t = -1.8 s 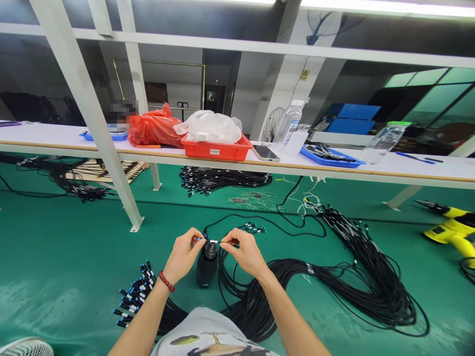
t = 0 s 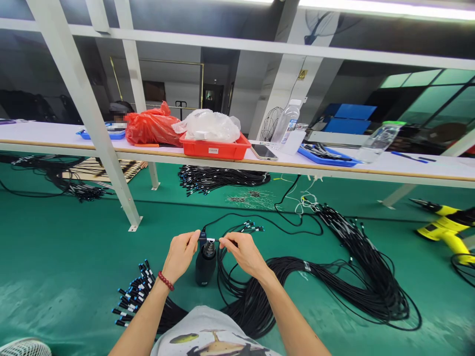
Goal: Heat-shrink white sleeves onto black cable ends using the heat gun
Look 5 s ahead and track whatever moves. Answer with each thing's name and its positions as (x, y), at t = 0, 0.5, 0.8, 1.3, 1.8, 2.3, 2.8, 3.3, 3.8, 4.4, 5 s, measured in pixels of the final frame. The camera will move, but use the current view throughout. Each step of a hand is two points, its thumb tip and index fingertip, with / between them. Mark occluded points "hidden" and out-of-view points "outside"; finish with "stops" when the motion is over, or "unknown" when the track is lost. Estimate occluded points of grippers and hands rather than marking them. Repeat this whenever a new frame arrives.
left hand: (200, 230)/(194, 253) (201, 233)/(198, 252) (202, 233)/(196, 249) (201, 236)/(200, 242) (201, 234)/(197, 249) (203, 234)/(200, 248) (202, 233)/(196, 250) (202, 233)/(197, 253) (203, 236)/(201, 250) (202, 238)/(202, 245) (202, 234)/(198, 252)

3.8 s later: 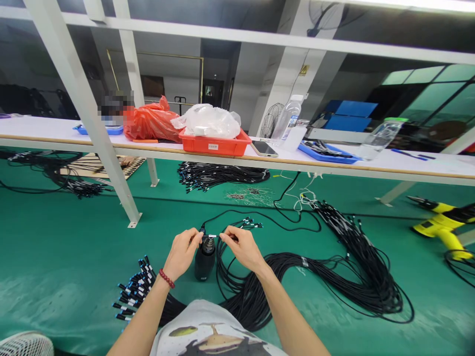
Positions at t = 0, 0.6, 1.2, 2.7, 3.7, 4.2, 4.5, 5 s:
black cable with white sleeve: (212, 235) (212, 236) (211, 237) (212, 235) (212, 235) (234, 221) (237, 221) (238, 222)
left hand: (202, 232)/(201, 246) (202, 234)/(201, 241) (201, 230)/(197, 248) (203, 233)/(200, 241) (200, 229)/(198, 247) (192, 234)/(193, 247) (192, 241)/(190, 252) (191, 244)/(189, 255)
right hand: (221, 233)/(226, 244) (220, 234)/(225, 244) (220, 235)/(221, 243) (221, 236)/(222, 240) (222, 233)/(220, 244) (241, 220)/(234, 231) (245, 220)/(238, 232) (244, 222)/(240, 234)

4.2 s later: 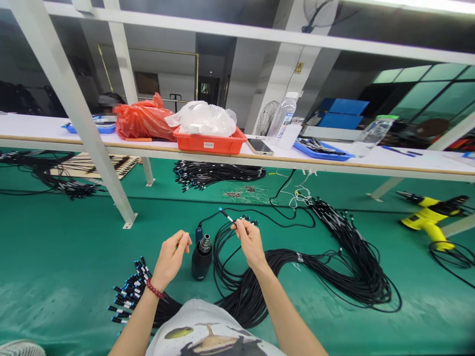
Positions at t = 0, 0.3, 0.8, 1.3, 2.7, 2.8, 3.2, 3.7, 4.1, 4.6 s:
black and blue heat gun: (201, 257) (201, 257) (201, 257) (201, 257) (215, 269) (216, 269) (218, 269) (217, 269) (213, 268) (210, 268)
left hand: (188, 234)/(190, 247) (188, 241)/(187, 252) (187, 244)/(185, 255) (196, 275)/(190, 250) (208, 289)/(205, 259) (207, 290)/(203, 259) (200, 292)/(205, 260) (200, 290)/(204, 261) (197, 290)/(201, 261) (197, 292)/(198, 261)

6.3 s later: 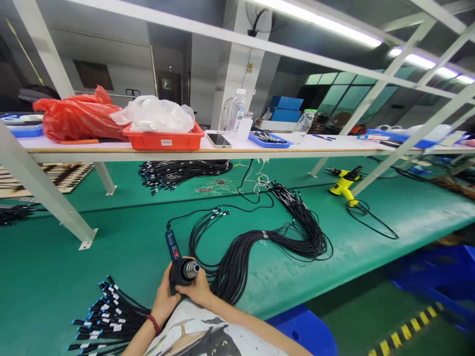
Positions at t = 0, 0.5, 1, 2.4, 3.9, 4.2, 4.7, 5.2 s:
black and blue heat gun: (180, 269) (178, 270) (179, 270) (189, 271) (178, 268) (177, 270) (176, 260) (176, 256)

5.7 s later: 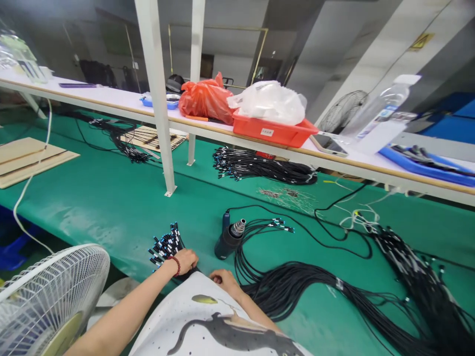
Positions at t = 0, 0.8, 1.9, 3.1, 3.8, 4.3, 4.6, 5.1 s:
black cable with white sleeve: hidden (237, 253) (217, 275) (262, 271) (258, 233) (250, 220) stops
left hand: (191, 267)/(194, 271) (199, 245)/(198, 249) (211, 280)/(219, 269) (258, 272)/(260, 282) (248, 226)/(238, 243) (242, 213)/(233, 226) (239, 215)/(232, 226) (238, 219)/(235, 222)
right hand: (211, 283)/(208, 281) (235, 263)/(234, 273) (221, 278)/(219, 280) (279, 265)/(275, 269) (265, 231)/(273, 238) (255, 220)/(262, 225) (252, 221)/(259, 225) (255, 222)/(255, 227)

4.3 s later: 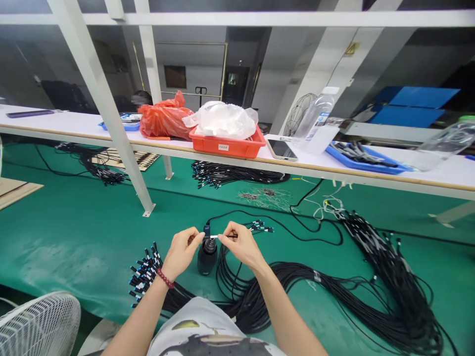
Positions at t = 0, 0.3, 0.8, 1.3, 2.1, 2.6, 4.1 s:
right hand: (220, 235)/(227, 240) (218, 236)/(225, 240) (221, 237)/(222, 241) (222, 234)/(225, 240) (220, 236)/(223, 241) (221, 236)/(222, 241) (235, 282)/(238, 284)

